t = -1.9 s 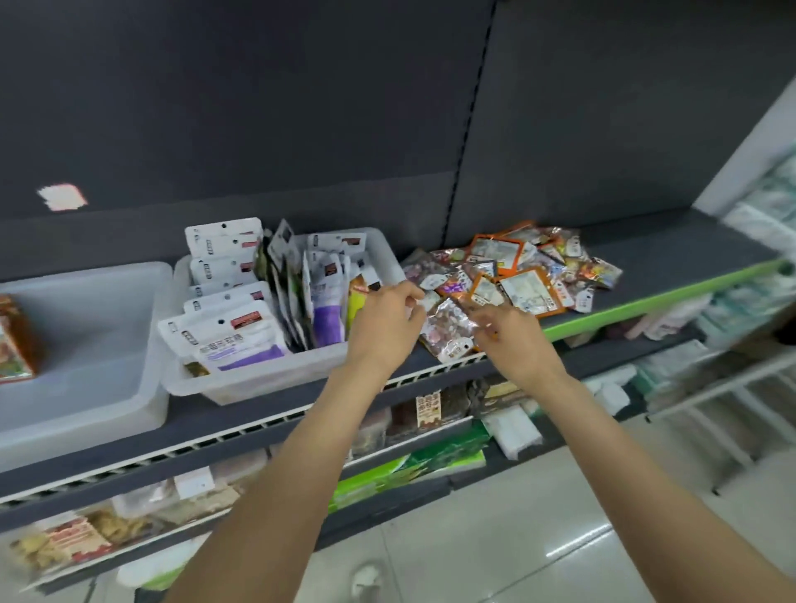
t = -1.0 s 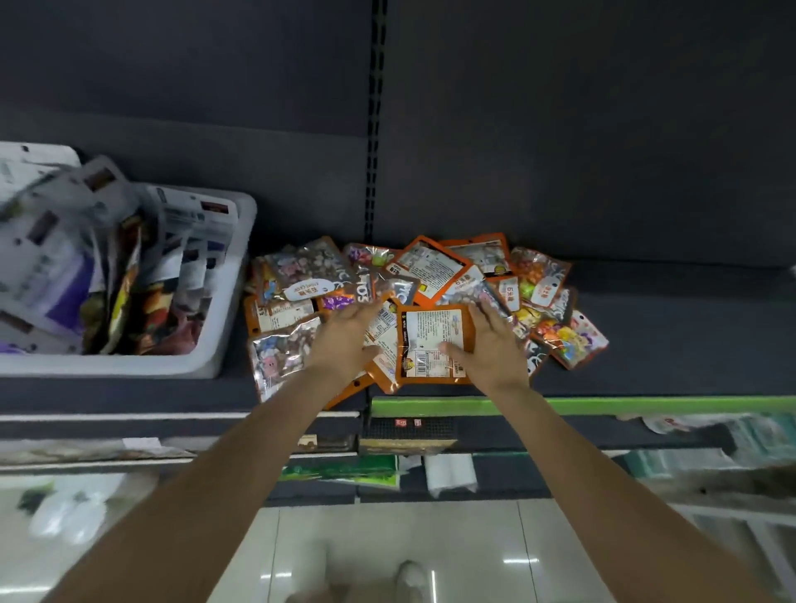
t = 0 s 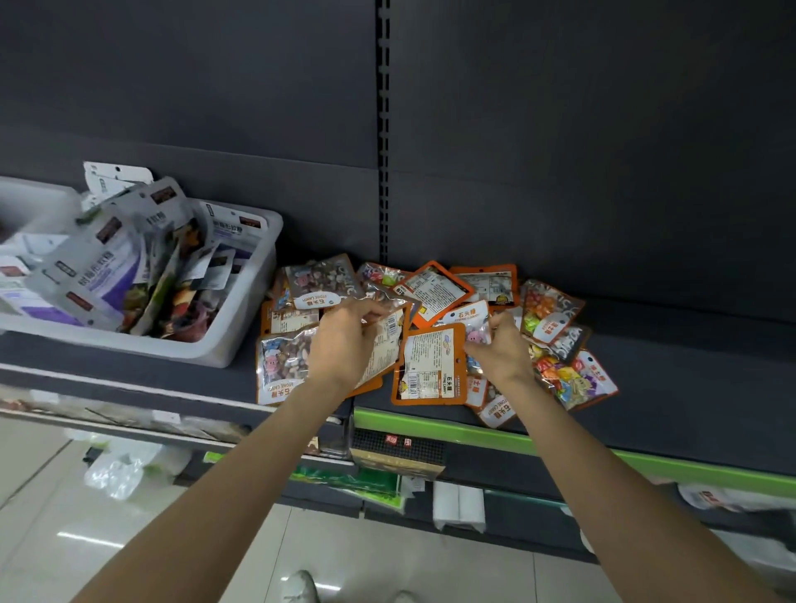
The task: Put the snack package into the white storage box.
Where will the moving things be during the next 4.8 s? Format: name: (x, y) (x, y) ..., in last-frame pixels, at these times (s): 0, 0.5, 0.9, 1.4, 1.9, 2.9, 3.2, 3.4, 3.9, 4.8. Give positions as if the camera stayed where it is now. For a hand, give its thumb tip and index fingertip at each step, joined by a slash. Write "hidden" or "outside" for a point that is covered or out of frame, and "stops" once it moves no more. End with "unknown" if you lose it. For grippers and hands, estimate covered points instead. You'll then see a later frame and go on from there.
orange-bordered snack packet: (384, 342) (378, 340) (347, 342) (5, 342) outside outside outside hidden hidden hidden
pair of orange-bordered snack packets: (432, 364) (463, 366) (449, 353) (183, 313) outside outside outside outside outside outside
left hand: (375, 323)/(384, 308) (370, 315)/(375, 303) (336, 316)/(345, 301) outside outside outside outside outside outside outside
right hand: (460, 342)/(483, 328) (476, 324)/(473, 320) (453, 315)/(452, 314) (148, 260)/(153, 269) outside outside outside outside outside outside/(16, 329)

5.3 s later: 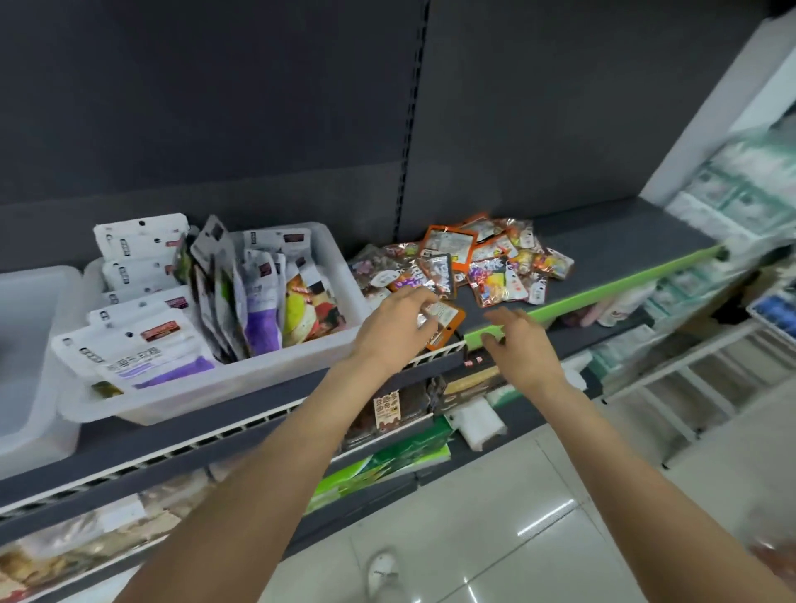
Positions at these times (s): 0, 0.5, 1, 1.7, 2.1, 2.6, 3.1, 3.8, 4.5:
clear stone candy packet: (377, 266) (377, 266) (395, 270) (409, 281) (429, 277) (395, 229) (54, 372) outside outside
bright orange snack packet: (448, 246) (448, 246) (443, 245) (448, 261) (455, 253) (428, 209) (163, 296) outside outside
left hand: (435, 313)/(438, 294) (429, 270)/(413, 251) (426, 292)/(407, 259) (412, 281)/(380, 257) (407, 256)/(408, 250) (376, 215)/(382, 208) outside outside outside
right hand: (485, 332)/(484, 311) (490, 272)/(498, 252) (450, 267)/(446, 243) (455, 251)/(455, 236) (466, 230)/(459, 230) (442, 180)/(434, 180) (156, 252)/(143, 252) outside outside

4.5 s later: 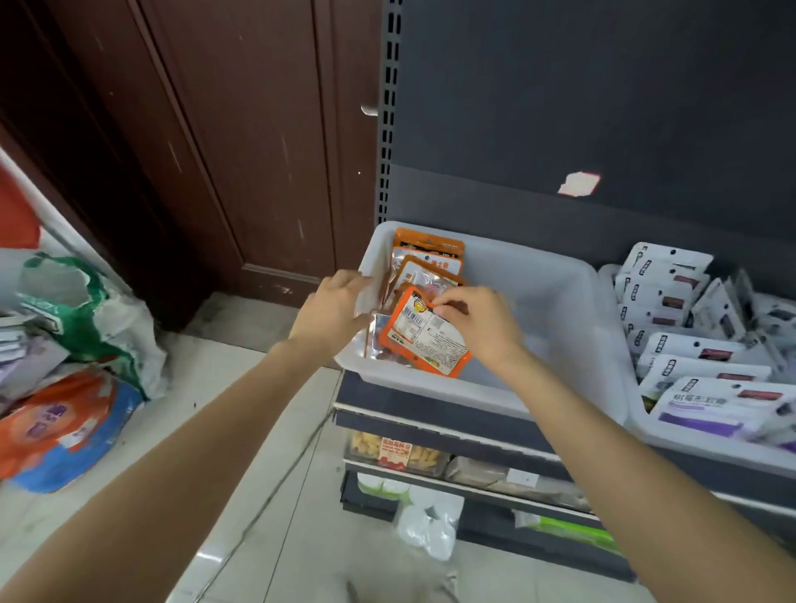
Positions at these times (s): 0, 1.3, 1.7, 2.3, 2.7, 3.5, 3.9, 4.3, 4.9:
bright orange snack packet: (427, 332) (406, 334) (406, 334) (406, 334) (406, 334) (406, 334) (406, 334) hidden hidden
orange and purple candy packet: outside outside outside outside outside outside outside (616, 491) (388, 339)
multicolour candy packet: outside outside outside outside outside outside outside (759, 440) (450, 348)
left hand: (369, 313)/(371, 276) outside outside outside outside outside outside (632, 464)/(633, 461) (347, 311)/(367, 313)
right hand: (436, 307)/(428, 301) outside outside outside outside outside outside outside (442, 312)/(434, 310)

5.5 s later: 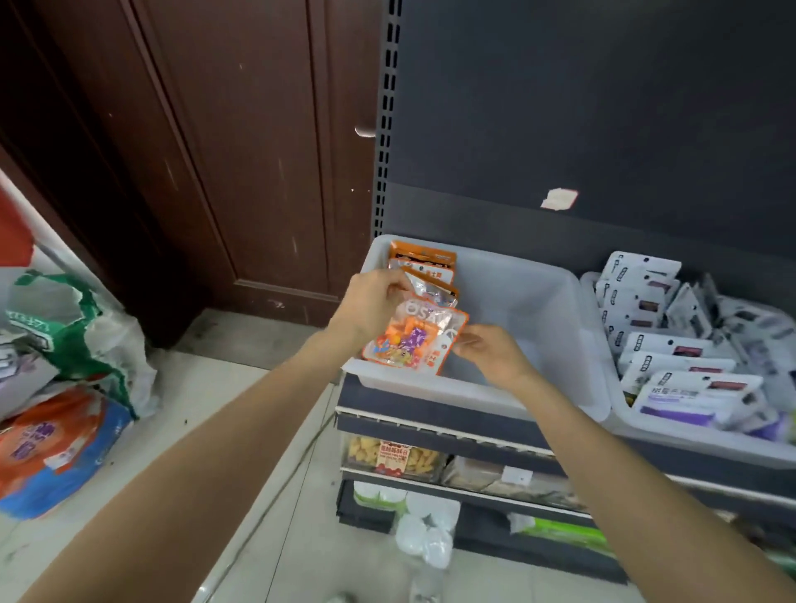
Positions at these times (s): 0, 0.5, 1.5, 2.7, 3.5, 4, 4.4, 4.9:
orange and purple candy packet: (414, 336) (421, 356) hidden hidden hidden hidden hidden (413, 360)
multicolour candy packet: (455, 341) (431, 323) hidden hidden hidden hidden hidden hidden
left hand: (399, 292)/(410, 297) (411, 321)/(415, 299) outside outside outside outside outside outside
right hand: (452, 351)/(443, 341) (461, 343)/(460, 321) outside outside outside outside outside outside

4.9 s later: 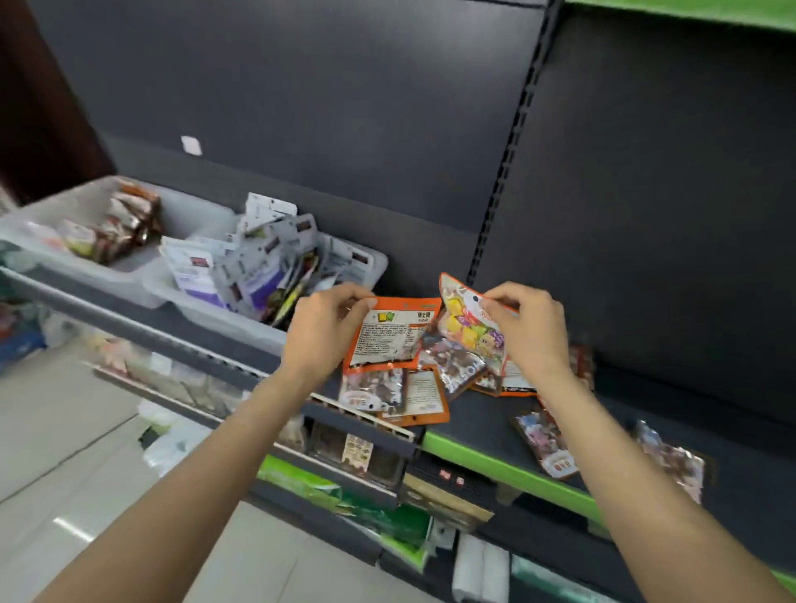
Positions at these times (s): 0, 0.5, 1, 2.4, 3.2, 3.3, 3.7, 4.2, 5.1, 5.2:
bright orange candy packet with text label: (392, 333) (43, 273) outside (12, 207) outside outside outside outside hidden hidden
yellow candy packet: (471, 323) (113, 256) (28, 182) (12, 175) (11, 192) (7, 193) outside outside hidden hidden
left hand: (370, 297)/(375, 304) (9, 230)/(28, 238) outside (37, 200)/(51, 201) (20, 207)/(38, 183) (20, 209)/(40, 183) (8, 195)/(28, 181) (39, 184)/(60, 184) (417, 410)/(432, 407) (461, 404)/(471, 401)
right hand: (484, 299)/(479, 302) (170, 230)/(170, 231) (82, 173)/(79, 180) (63, 173)/(69, 177) (57, 203)/(71, 199) (52, 202)/(63, 198) (42, 197)/(60, 190) (77, 207)/(98, 201) (453, 448)/(479, 443) (503, 449)/(520, 448)

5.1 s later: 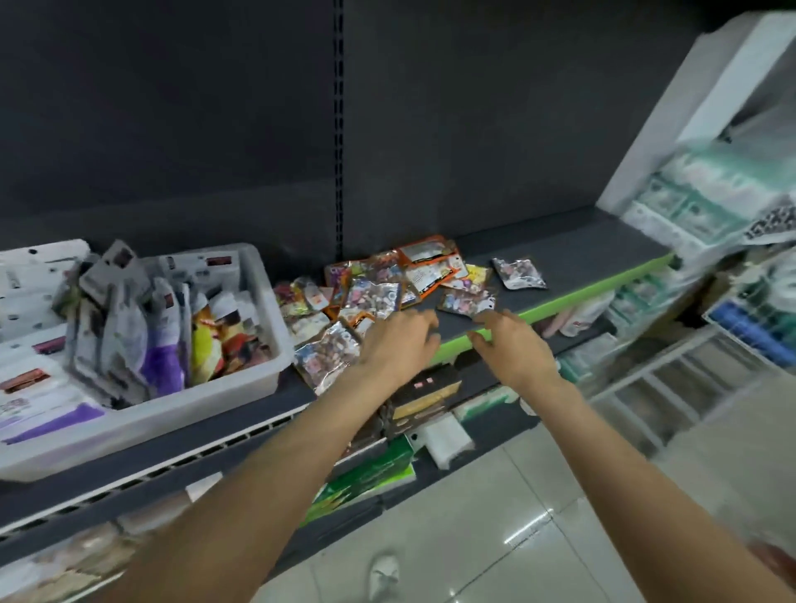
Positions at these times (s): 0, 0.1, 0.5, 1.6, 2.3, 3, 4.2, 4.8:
bright orange candy packet with text label: (430, 275) (430, 275) (449, 263) (425, 264) (440, 294) (457, 255) (196, 372) outside
yellow and purple candy packet: (468, 279) (468, 279) (468, 279) (482, 279) (485, 238) (493, 237) (278, 310) outside
left hand: (435, 326)/(435, 319) (449, 303)/(447, 299) (445, 265)/(435, 248) (443, 268)/(410, 238) (432, 273)/(429, 272) (453, 234)/(455, 232) (150, 346)/(161, 335) outside
right hand: (473, 331)/(476, 318) (489, 311)/(492, 305) (493, 272)/(492, 262) (480, 278)/(467, 253) (494, 220)/(494, 219) (501, 209)/(498, 214) (281, 258)/(267, 263) outside

